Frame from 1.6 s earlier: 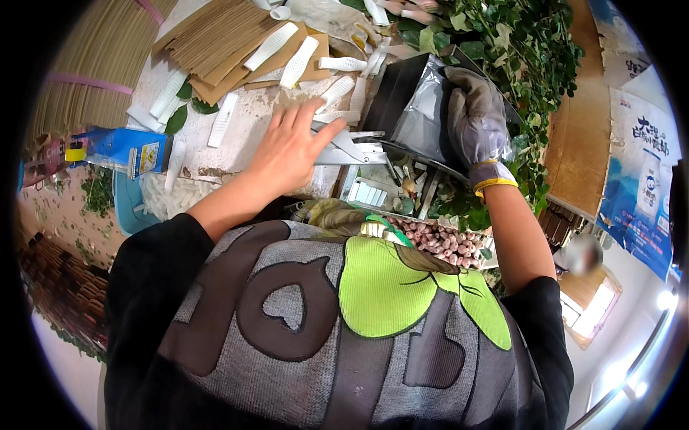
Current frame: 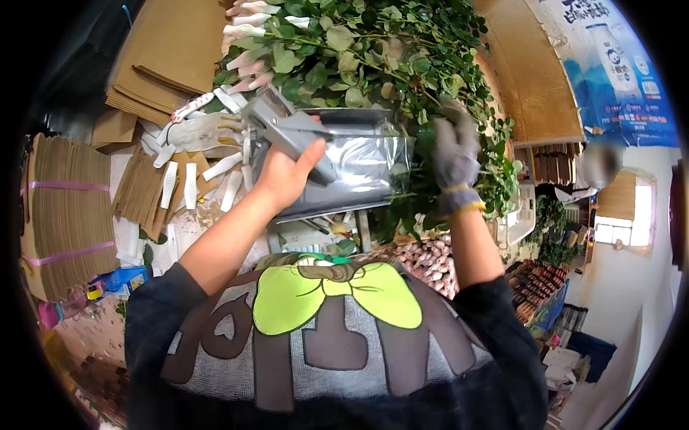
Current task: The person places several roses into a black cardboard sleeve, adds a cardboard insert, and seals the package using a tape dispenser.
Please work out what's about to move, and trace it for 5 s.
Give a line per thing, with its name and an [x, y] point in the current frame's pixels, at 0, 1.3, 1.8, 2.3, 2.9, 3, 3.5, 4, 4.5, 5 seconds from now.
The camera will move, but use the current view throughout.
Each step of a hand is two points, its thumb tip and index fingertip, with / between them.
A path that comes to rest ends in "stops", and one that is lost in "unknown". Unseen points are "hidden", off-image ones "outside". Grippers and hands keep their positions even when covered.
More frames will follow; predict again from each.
grey metal stapler: [291, 131] [454, 113] [267, 229] [217, 233] stops
rose bouquet in black sleeve and clear film: [344, 163] [344, 163] [344, 163] [344, 163] [344, 163] [344, 163] [344, 163] [320, 164] [334, 160] [302, 173]
left hand: [324, 145]/[317, 123] [245, 171]/[231, 146] [192, 297]/[173, 286] [192, 286]/[180, 276] [153, 279]/[159, 269] [153, 272]/[160, 266] [396, 164]/[419, 151] [349, 128]/[337, 123] [301, 109]/[291, 102] [189, 298]/[175, 283]
right hand: [417, 131]/[425, 101] [464, 147]/[446, 111] [281, 260]/[278, 243] [239, 268]/[230, 257] [204, 283]/[206, 286] [217, 286]/[229, 288] [390, 229]/[377, 235] [379, 200]/[372, 204] [377, 209]/[376, 210] [183, 277]/[187, 262]

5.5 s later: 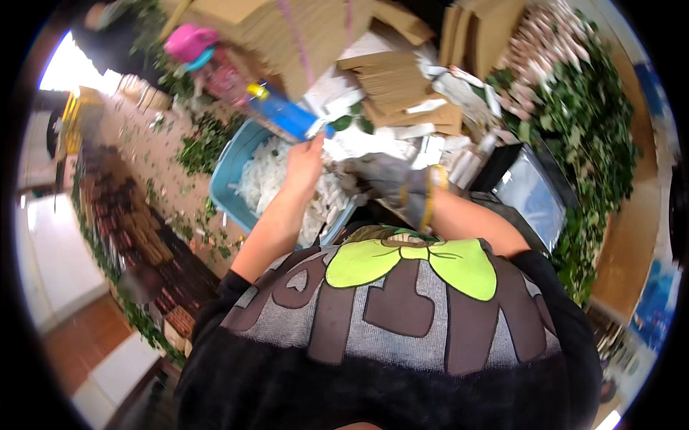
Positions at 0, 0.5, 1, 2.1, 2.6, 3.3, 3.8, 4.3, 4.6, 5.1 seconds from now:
rose bouquet in black sleeve and clear film: [527, 197] [527, 197] [518, 197] [597, 308] [552, 392] [472, 427] outside [205, 389] [211, 411] outside
left hand: [320, 137]/[323, 141] [520, 152]/[537, 145] [504, 139]/[498, 121] [602, 266]/[608, 255] [581, 373]/[596, 365] [510, 424]/outside outside [258, 412]/[240, 423] [255, 426]/outside outside
right hand: [343, 162]/[341, 175] [537, 196]/[534, 215] [505, 206]/[509, 174] [644, 324]/[647, 311] [557, 401]/[578, 386] outside outside [166, 373]/[176, 373] [196, 405]/[204, 403] outside

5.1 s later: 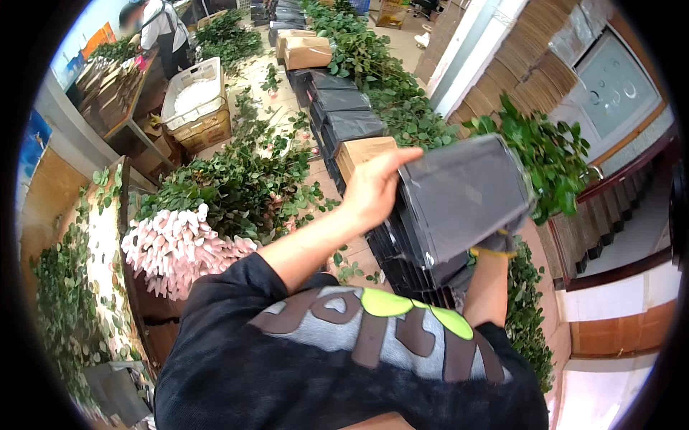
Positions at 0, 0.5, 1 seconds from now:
rose bouquet in black sleeve and clear film: [465, 197] [357, 60] [323, 84]
left hand: [390, 170]/[413, 146] [261, 195]/[256, 173] [258, 239]/[248, 227]
right hand: [523, 184]/[506, 168] [406, 57]/[398, 57] [354, 94]/[355, 100]

